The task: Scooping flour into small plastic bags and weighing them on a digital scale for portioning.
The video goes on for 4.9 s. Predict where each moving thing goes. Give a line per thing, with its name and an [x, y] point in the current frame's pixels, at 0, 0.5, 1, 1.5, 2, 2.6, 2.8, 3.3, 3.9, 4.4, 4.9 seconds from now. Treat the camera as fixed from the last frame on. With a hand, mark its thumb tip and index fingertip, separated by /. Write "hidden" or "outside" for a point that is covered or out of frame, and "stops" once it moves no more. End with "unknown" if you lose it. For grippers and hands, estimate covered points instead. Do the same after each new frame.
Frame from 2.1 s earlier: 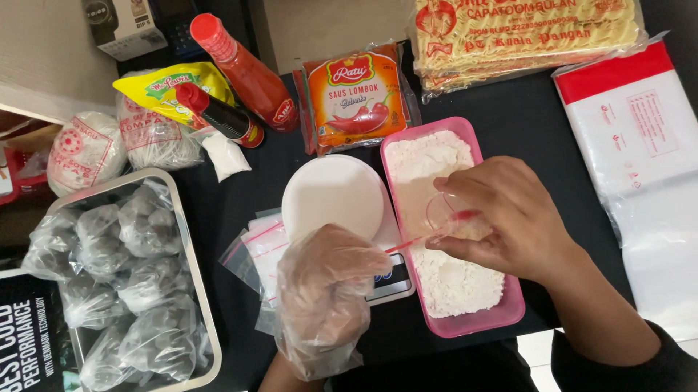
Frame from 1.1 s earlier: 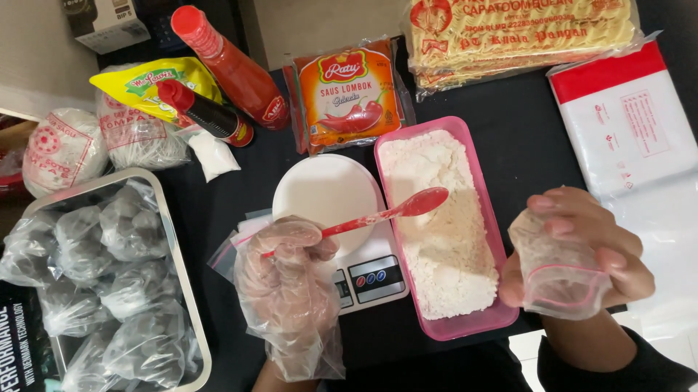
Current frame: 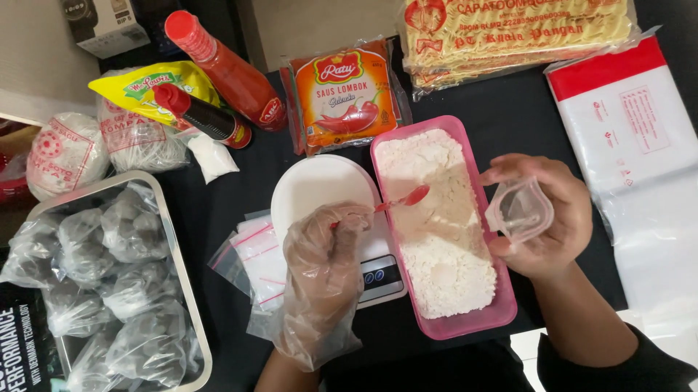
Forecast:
red plastic spoon: [382, 207] [363, 205] [354, 208] [335, 207] [381, 234] [380, 241] [377, 240] [355, 241] [394, 217] [367, 210] [363, 207]
small clear zip bag: [519, 210] [468, 209] [459, 210] [454, 215] [452, 222] [451, 226] [447, 229] [459, 216] [477, 198] [473, 202] [470, 203]
left hand: [353, 214]/[366, 218] [318, 199]/[339, 202] [302, 194]/[324, 203] [268, 205]/[297, 207] [325, 245]/[351, 245] [322, 262]/[350, 256] [315, 255]/[349, 250] [276, 282]/[298, 263] [361, 215]/[374, 216] [318, 198]/[336, 206] [312, 194]/[331, 200]
right hand: [492, 248]/[530, 172] [449, 244]/[468, 177] [434, 235]/[459, 178] [429, 242]/[444, 185] [427, 252]/[433, 193] [433, 252]/[434, 196] [431, 253]/[430, 198] [440, 239]/[449, 186] [462, 219]/[478, 167] [458, 224]/[472, 173] [457, 227]/[468, 173]

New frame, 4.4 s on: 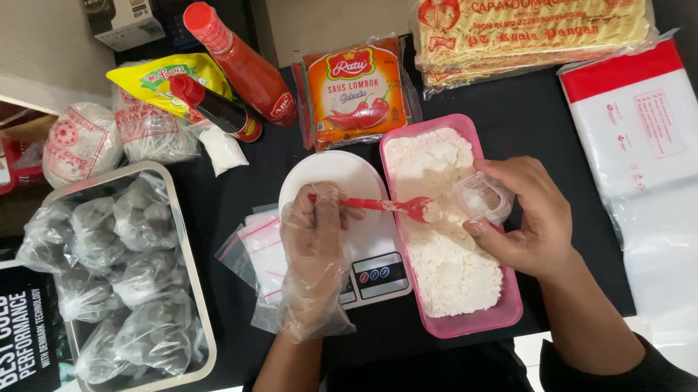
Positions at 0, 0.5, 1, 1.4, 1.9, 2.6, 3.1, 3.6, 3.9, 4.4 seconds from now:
red plastic spoon: [376, 205] [372, 202] [344, 205] [380, 224] [402, 235] [374, 207] [389, 208] [374, 202] [370, 199] [367, 200]
small clear zip bag: [483, 199] [480, 200] [467, 206] [462, 215] [461, 219] [472, 202] [467, 208] [477, 205] [473, 208] [471, 208]
left hand: [328, 190]/[345, 200] [321, 187]/[340, 194] [274, 199]/[306, 209] [309, 232]/[339, 232] [305, 251]/[335, 248] [332, 208]/[348, 217] [362, 198]/[375, 204] [331, 189]/[348, 193] [327, 188]/[344, 190] [325, 187]/[341, 190]
right hand: [467, 222]/[483, 170] [466, 225]/[479, 170] [449, 225]/[460, 175] [438, 239]/[447, 185] [436, 243]/[448, 188] [457, 229]/[469, 175] [456, 232]/[467, 179] [462, 230]/[472, 171] [459, 232]/[466, 176] [458, 233]/[464, 178]

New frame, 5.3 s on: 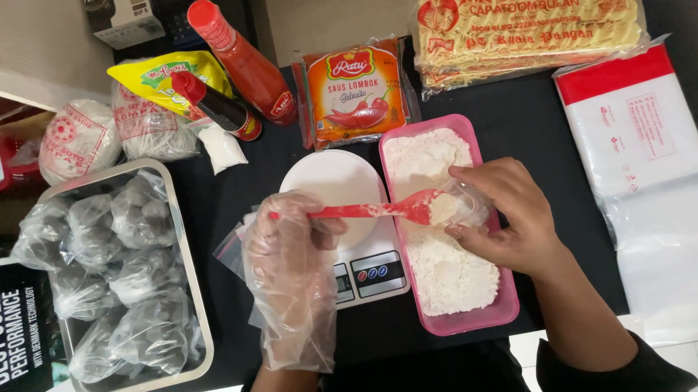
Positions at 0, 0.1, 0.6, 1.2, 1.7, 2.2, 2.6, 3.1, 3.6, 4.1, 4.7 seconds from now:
red plastic spoon: [365, 210] [383, 211] [410, 231] [382, 200] [382, 205] [378, 205] [375, 203] [349, 201] [415, 235] [412, 227] [350, 207]
small clear zip bag: [466, 206] [467, 208] [461, 211] [476, 192] [473, 194] [474, 195] [474, 195] [464, 202] [460, 215] [457, 219] [469, 201]
left hand: [295, 203]/[320, 211] [316, 214]/[340, 217] [370, 255]/[385, 246] [344, 201]/[359, 204] [339, 191]/[354, 196] [332, 189]/[350, 194] [329, 188]/[346, 193] [284, 191]/[309, 196] [381, 259]/[388, 251] [369, 252]/[386, 241] [286, 225]/[301, 224]
right hand: [447, 229]/[456, 175] [446, 228]/[456, 176] [442, 233]/[457, 183] [456, 214]/[483, 166] [458, 216]/[481, 165] [459, 216]/[480, 166] [458, 217]/[480, 166] [444, 223]/[462, 174] [433, 239]/[444, 187] [433, 243]/[440, 191] [452, 231]/[471, 167]

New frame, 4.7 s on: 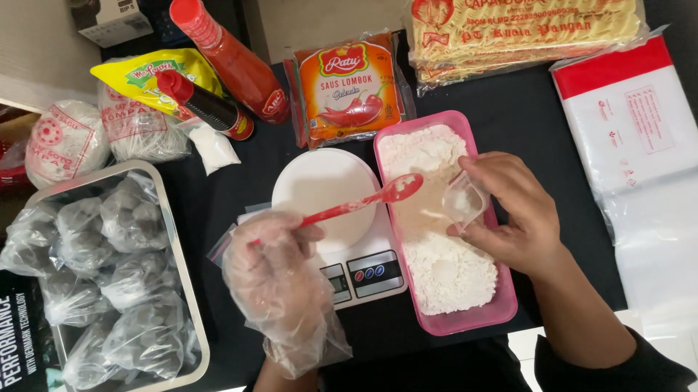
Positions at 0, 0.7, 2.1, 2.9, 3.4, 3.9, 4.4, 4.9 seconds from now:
red plastic spoon: [342, 209] [380, 207] [377, 208] [346, 214] [408, 234] [362, 227] [401, 209] [379, 201]
small clear zip bag: [465, 200] [462, 202] [466, 204] [458, 208] [453, 215] [457, 205] [464, 199] [464, 199]
left hand: [276, 229]/[292, 227] [335, 192]/[351, 196] [329, 190]/[347, 195] [267, 206]/[292, 213] [375, 262]/[374, 256] [280, 258]/[307, 244] [371, 206]/[382, 207] [342, 190]/[358, 198]
right hand: [448, 231]/[467, 165] [446, 233]/[465, 164] [451, 236]/[466, 168] [437, 237]/[451, 174] [431, 242]/[439, 183] [438, 231]/[451, 173] [449, 224]/[467, 165] [450, 222]/[467, 165]

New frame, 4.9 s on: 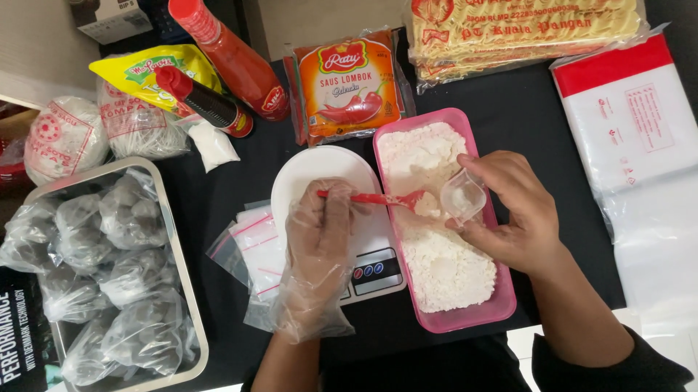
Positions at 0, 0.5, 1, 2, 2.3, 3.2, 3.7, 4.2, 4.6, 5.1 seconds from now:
red plastic spoon: [377, 198] [370, 201] [368, 200] [358, 203] [350, 204] [378, 215] [391, 230] [379, 205] [394, 210] [369, 202]
small clear zip bag: [462, 197] [462, 197] [464, 197] [464, 197] [462, 198] [451, 203] [449, 203] [476, 185] stops
left hand: [340, 188]/[357, 195] [327, 186]/[343, 194] [326, 187]/[342, 191] [310, 184]/[328, 194] [291, 186]/[315, 197] [324, 225]/[348, 227] [356, 251]/[357, 245] [340, 200]/[361, 208] [361, 202]/[380, 203] [320, 190]/[340, 195]
right hand: [448, 220]/[466, 162] [448, 222]/[466, 162] [449, 221]/[467, 162] [449, 223]/[466, 162] [446, 222]/[465, 163] [429, 225]/[437, 171] [429, 223]/[439, 170] [455, 207]/[482, 151] [454, 210]/[478, 154] [454, 211]/[477, 155]

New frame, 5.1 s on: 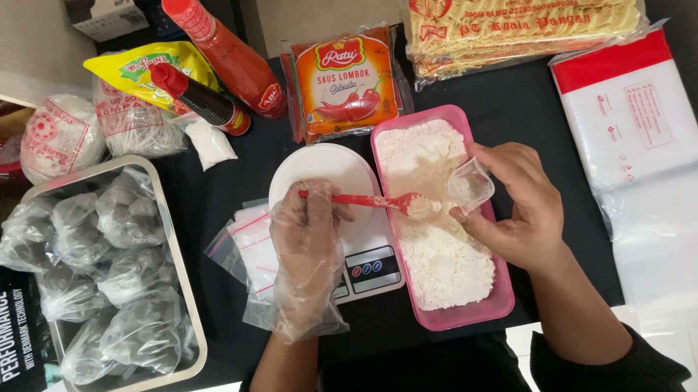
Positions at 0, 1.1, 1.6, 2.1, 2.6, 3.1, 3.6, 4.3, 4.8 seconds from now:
red plastic spoon: [366, 200] [360, 200] [334, 207] [406, 234] [408, 240] [391, 243] [362, 193] [373, 198] [362, 195]
small clear zip bag: [470, 186] [466, 187] [449, 202] [450, 208] [450, 217] [452, 213] [468, 190] [465, 198] [471, 196]
left hand: [317, 188]/[338, 193] [311, 183]/[330, 189] [260, 203]/[286, 209] [386, 271]/[390, 257] [389, 267]/[400, 257] [349, 280]/[349, 266] [319, 198]/[338, 199] [327, 187]/[343, 192] [312, 181]/[330, 184]
right hand: [452, 208]/[475, 152] [450, 210]/[472, 154] [430, 223]/[443, 169] [426, 229]/[439, 177] [422, 237]/[431, 188] [428, 231]/[440, 180] [448, 221]/[470, 154] [451, 232]/[468, 157] [461, 233]/[473, 157]

